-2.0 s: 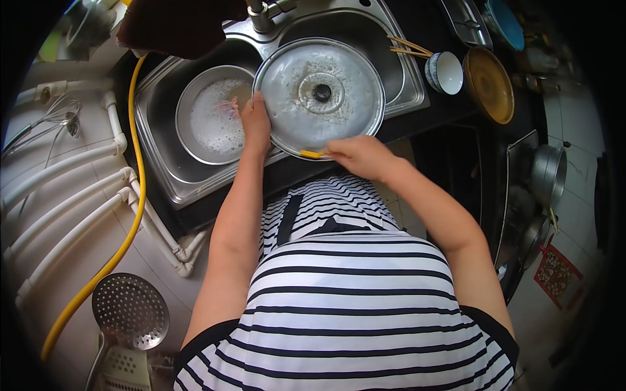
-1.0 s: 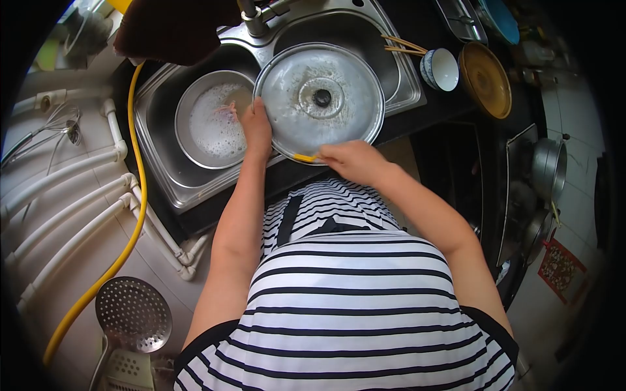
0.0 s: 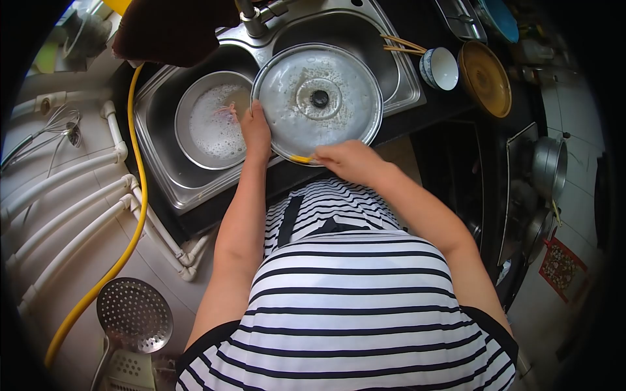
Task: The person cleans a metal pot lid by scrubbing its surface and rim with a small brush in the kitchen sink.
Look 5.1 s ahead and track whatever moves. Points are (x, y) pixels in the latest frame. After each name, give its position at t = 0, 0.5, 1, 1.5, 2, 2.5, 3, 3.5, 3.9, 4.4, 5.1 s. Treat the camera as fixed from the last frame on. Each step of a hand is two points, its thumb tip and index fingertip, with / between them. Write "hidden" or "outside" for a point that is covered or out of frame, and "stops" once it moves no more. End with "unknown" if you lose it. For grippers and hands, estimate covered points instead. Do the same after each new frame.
small yellow scrubbing brush: (307, 159) (306, 160) (300, 158) (299, 158) (306, 158) (291, 152) (282, 148) (283, 150) (285, 148) (287, 151) (319, 157)
right hand: (320, 163)/(324, 160) (320, 161)/(324, 158) (313, 161)/(316, 157) (311, 160)/(313, 156) (315, 159)/(319, 155) (304, 154)/(308, 150) (292, 152)/(296, 149) (296, 153)/(299, 151) (299, 152)/(301, 149) (300, 155)/(303, 153) (329, 157)/(331, 155)

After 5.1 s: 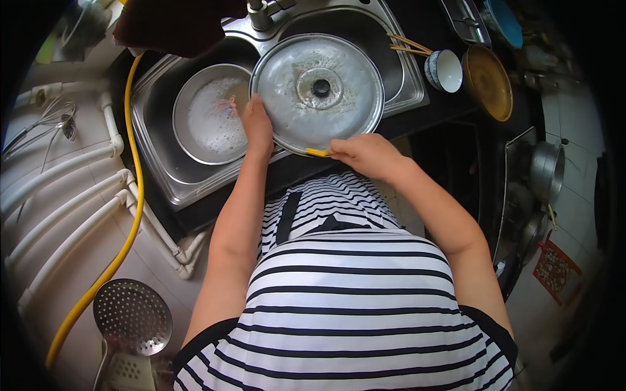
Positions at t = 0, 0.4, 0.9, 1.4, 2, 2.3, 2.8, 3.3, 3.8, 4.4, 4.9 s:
small yellow scrubbing brush: (324, 153) (299, 149) (306, 152) (311, 153) (326, 154) (290, 147) (321, 154) (321, 150) (318, 149) (296, 144) (294, 144)
left hand: (253, 94)/(269, 99) (253, 95)/(266, 101) (255, 95)/(269, 100) (254, 95)/(270, 101) (255, 97)/(270, 102) (253, 108)/(266, 112) (253, 90)/(251, 92) (255, 90)/(268, 92) stops
right hand: (334, 154)/(336, 152) (312, 149)/(314, 145) (319, 153)/(322, 150) (324, 155)/(326, 151) (336, 156)/(336, 153) (302, 148)/(304, 143) (334, 158)/(333, 156) (334, 151)/(334, 148) (330, 151)/(332, 150) (311, 149)/(311, 146) (311, 147)/(309, 144)

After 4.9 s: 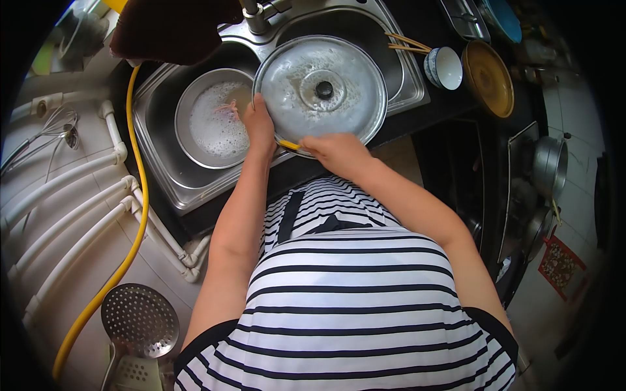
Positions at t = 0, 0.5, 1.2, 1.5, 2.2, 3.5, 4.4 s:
small yellow scrubbing brush: (295, 148) (297, 147) (315, 153) (299, 153) (334, 153) (302, 148) (292, 139)
left hand: (257, 94)/(271, 100) (256, 94)/(270, 100) (255, 93)/(267, 98) (260, 96)/(272, 101) (252, 104)/(266, 100) (253, 107)/(269, 107) (261, 95)/(273, 93)
right hand: (312, 150)/(310, 147) (315, 151)/(314, 148) (330, 156)/(330, 154) (314, 157)/(316, 154) (347, 153)/(351, 163) (311, 148)/(321, 161) (302, 140)/(311, 156)

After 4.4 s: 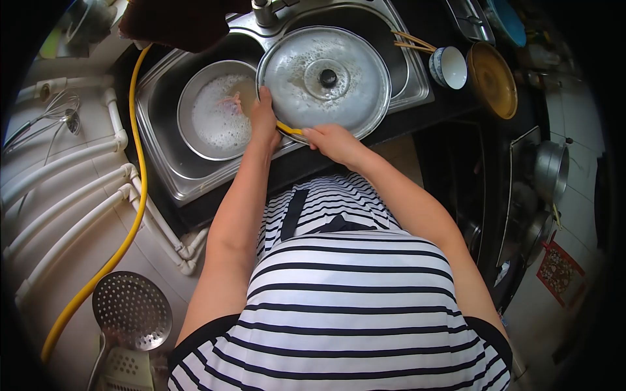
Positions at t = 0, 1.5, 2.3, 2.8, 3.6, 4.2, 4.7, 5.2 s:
small yellow scrubbing brush: (295, 131) (292, 130) (323, 142) (317, 141) (331, 142) (323, 141) stops
right hand: (305, 132)/(314, 149) (302, 130)/(313, 146) (334, 139)/(346, 154) (325, 139)/(338, 155) (340, 140)/(352, 157) (331, 139)/(346, 153) stops

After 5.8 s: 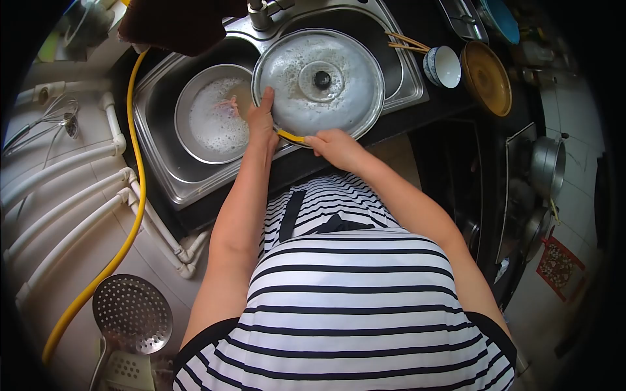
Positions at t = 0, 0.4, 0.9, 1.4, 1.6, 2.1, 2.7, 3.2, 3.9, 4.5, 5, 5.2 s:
small yellow scrubbing brush: (297, 139) (311, 143) (324, 145) (326, 143) (297, 138) (301, 140) (323, 145) (317, 145) (309, 145) (294, 136) (297, 137) (329, 148)
left hand: (270, 88)/(271, 84) (270, 88)/(272, 84) (271, 89)/(272, 85) (271, 89)/(273, 85) (270, 89)/(271, 85) (270, 90)/(271, 85) (271, 90)/(272, 85) (269, 91)/(271, 87) (258, 71)/(274, 77) (263, 86)/(274, 89) stops
right hand: (307, 139)/(319, 152) (329, 142)/(343, 154) (333, 143)/(347, 154) (334, 140)/(349, 152) (309, 140)/(319, 152) (310, 140)/(322, 151) (332, 142)/(347, 155) (327, 143)/(340, 158) (318, 141)/(334, 155) (306, 134)/(317, 151) (307, 135)/(321, 153) (338, 144)/(354, 160)

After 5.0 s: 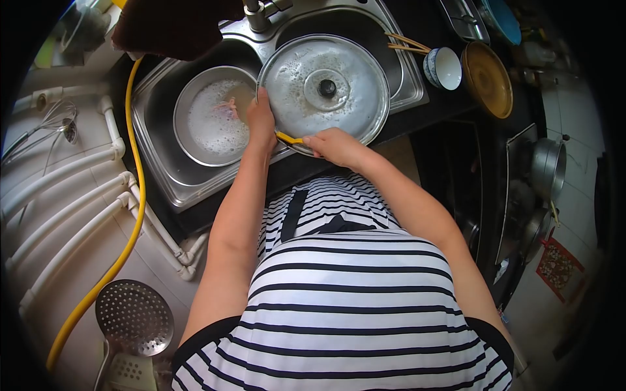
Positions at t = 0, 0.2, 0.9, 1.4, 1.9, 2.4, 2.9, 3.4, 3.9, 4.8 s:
small yellow scrubbing brush: (295, 141) (328, 152) (296, 141) (298, 143) (303, 146) (305, 148) (304, 150) (303, 149) (309, 153) (327, 155)
right hand: (305, 139)/(320, 157) (336, 148)/(352, 164) (305, 138)/(318, 154) (305, 141)/(320, 156) (312, 146)/(325, 158) (315, 146)/(329, 158) (314, 147)/(327, 157) (307, 147)/(319, 156) (312, 146)/(326, 155) (336, 151)/(349, 164)

